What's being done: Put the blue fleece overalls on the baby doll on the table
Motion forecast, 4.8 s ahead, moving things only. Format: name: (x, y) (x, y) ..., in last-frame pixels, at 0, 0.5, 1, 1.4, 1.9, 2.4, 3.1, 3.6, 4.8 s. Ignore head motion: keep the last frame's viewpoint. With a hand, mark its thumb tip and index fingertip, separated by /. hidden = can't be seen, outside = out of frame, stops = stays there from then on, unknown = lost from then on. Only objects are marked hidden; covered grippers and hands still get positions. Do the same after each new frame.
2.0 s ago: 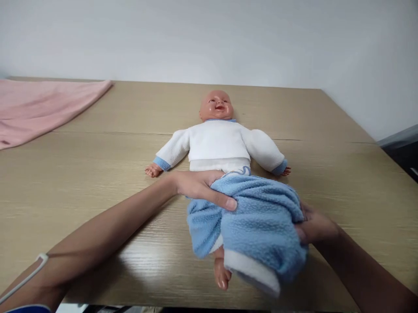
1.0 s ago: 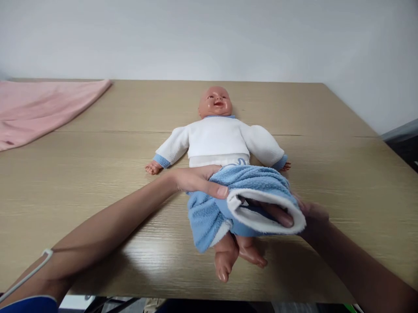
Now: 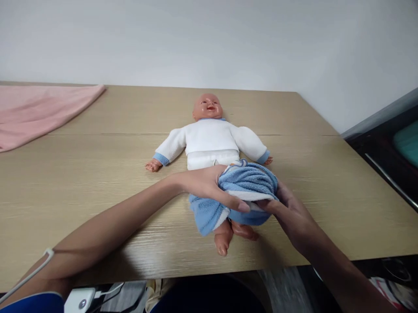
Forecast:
blue fleece overalls: (243, 190) (252, 213) (250, 226) (253, 230) (253, 230) (251, 222) (251, 212) (245, 206) (241, 204)
left hand: (244, 215)/(253, 197) (238, 211)/(236, 197) (236, 211)/(234, 196) (239, 219)/(234, 200) (240, 223)/(236, 203) (245, 219)/(238, 203) (244, 217)/(243, 209) (231, 212)/(225, 207) (244, 191)/(237, 180)
right hand: (254, 192)/(247, 172) (257, 219)/(258, 206) (256, 239)/(259, 230) (263, 240)/(262, 226) (263, 241)/(262, 228) (260, 230)/(258, 220) (254, 221)/(262, 205) (253, 206)/(251, 202) (258, 197)/(254, 187)

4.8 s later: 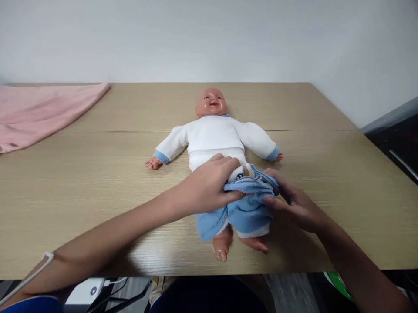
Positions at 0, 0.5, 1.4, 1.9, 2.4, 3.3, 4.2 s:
blue fleece overalls: (243, 204) (230, 194) (225, 181) (222, 168) (222, 166) (223, 167) (223, 169)
left hand: (247, 191)/(239, 179) (215, 193)/(206, 187) (197, 157)/(194, 160) (211, 140)/(205, 144) (210, 136)/(202, 138) (198, 139)/(203, 144) (196, 148)/(189, 153)
right hand: (261, 197)/(257, 186) (247, 168)/(246, 164) (234, 158)/(238, 158) (236, 146)/(235, 147) (228, 141)/(234, 141) (245, 145)/(241, 142) (240, 142)/(242, 148)

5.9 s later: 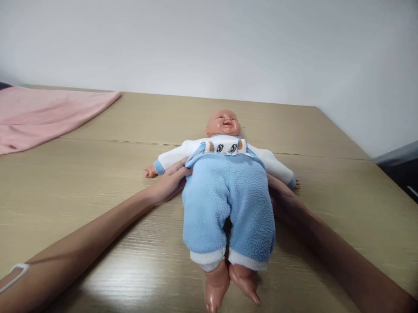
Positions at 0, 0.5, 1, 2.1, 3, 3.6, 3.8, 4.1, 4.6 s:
left hand: (195, 172)/(200, 166) (199, 161)/(197, 167) (193, 157)/(199, 161) (200, 149)/(195, 158) (188, 154)/(190, 151) (194, 178)/(200, 174) (184, 171)/(182, 167) (179, 142)/(179, 145) (185, 136)/(181, 140)
right hand: (255, 172)/(247, 175) (256, 172)/(247, 171) (264, 171)/(262, 176) (247, 160)/(250, 168) (189, 151)/(180, 151) (200, 134)/(186, 126) (201, 136)/(188, 131) (197, 139)/(189, 138) (205, 136)/(210, 138)

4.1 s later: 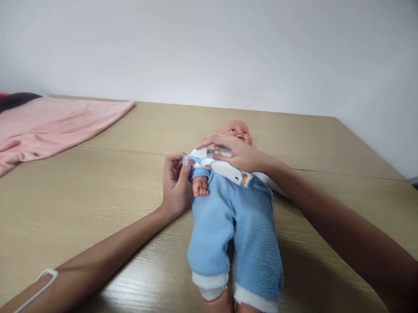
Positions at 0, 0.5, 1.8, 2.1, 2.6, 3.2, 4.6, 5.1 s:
left hand: (190, 159)/(189, 162) (196, 151)/(191, 153) unknown
right hand: (209, 156)/(200, 154) (216, 153)/(221, 154) (229, 150)/(231, 150) (231, 150)/(232, 148) (230, 156)/(239, 157) (253, 168)/(254, 168) (301, 200)/(307, 184) (310, 198)/(322, 183)

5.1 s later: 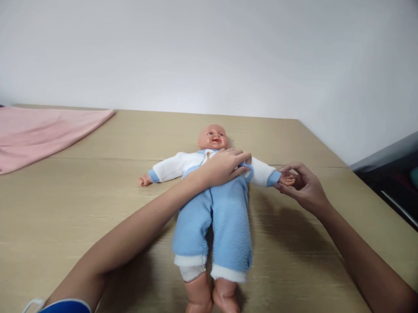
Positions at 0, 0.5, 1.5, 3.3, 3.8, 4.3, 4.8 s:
left hand: (249, 168)/(247, 166) (250, 173)/(250, 170) (251, 164)/(243, 165) (235, 152)/(238, 150) (228, 152)/(232, 151) (229, 153)/(229, 151) (188, 170)/(188, 170)
right hand: (272, 186)/(281, 173) (257, 164)/(258, 155) (254, 167)/(248, 174) unknown

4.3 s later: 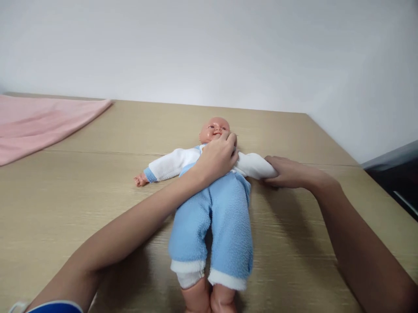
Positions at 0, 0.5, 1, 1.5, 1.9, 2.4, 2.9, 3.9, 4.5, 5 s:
blue fleece overalls: (213, 207) (212, 206) (214, 203) (212, 202) (213, 203) (212, 205) (213, 207) (215, 220) (197, 211) (184, 211)
baby doll in white top: (213, 194) (213, 193) (213, 193) (213, 193) (213, 193) (213, 193) (213, 193) (214, 199) (196, 186) (184, 185)
left hand: (234, 149)/(234, 146) (189, 167)/(190, 166) (181, 163)/(179, 169) (186, 185)/(180, 173) (200, 291)/(179, 236) (187, 293)/(179, 266) (184, 262)/(179, 229) (245, 162)/(241, 147) (184, 127)/(193, 132) (159, 129)/(179, 133)

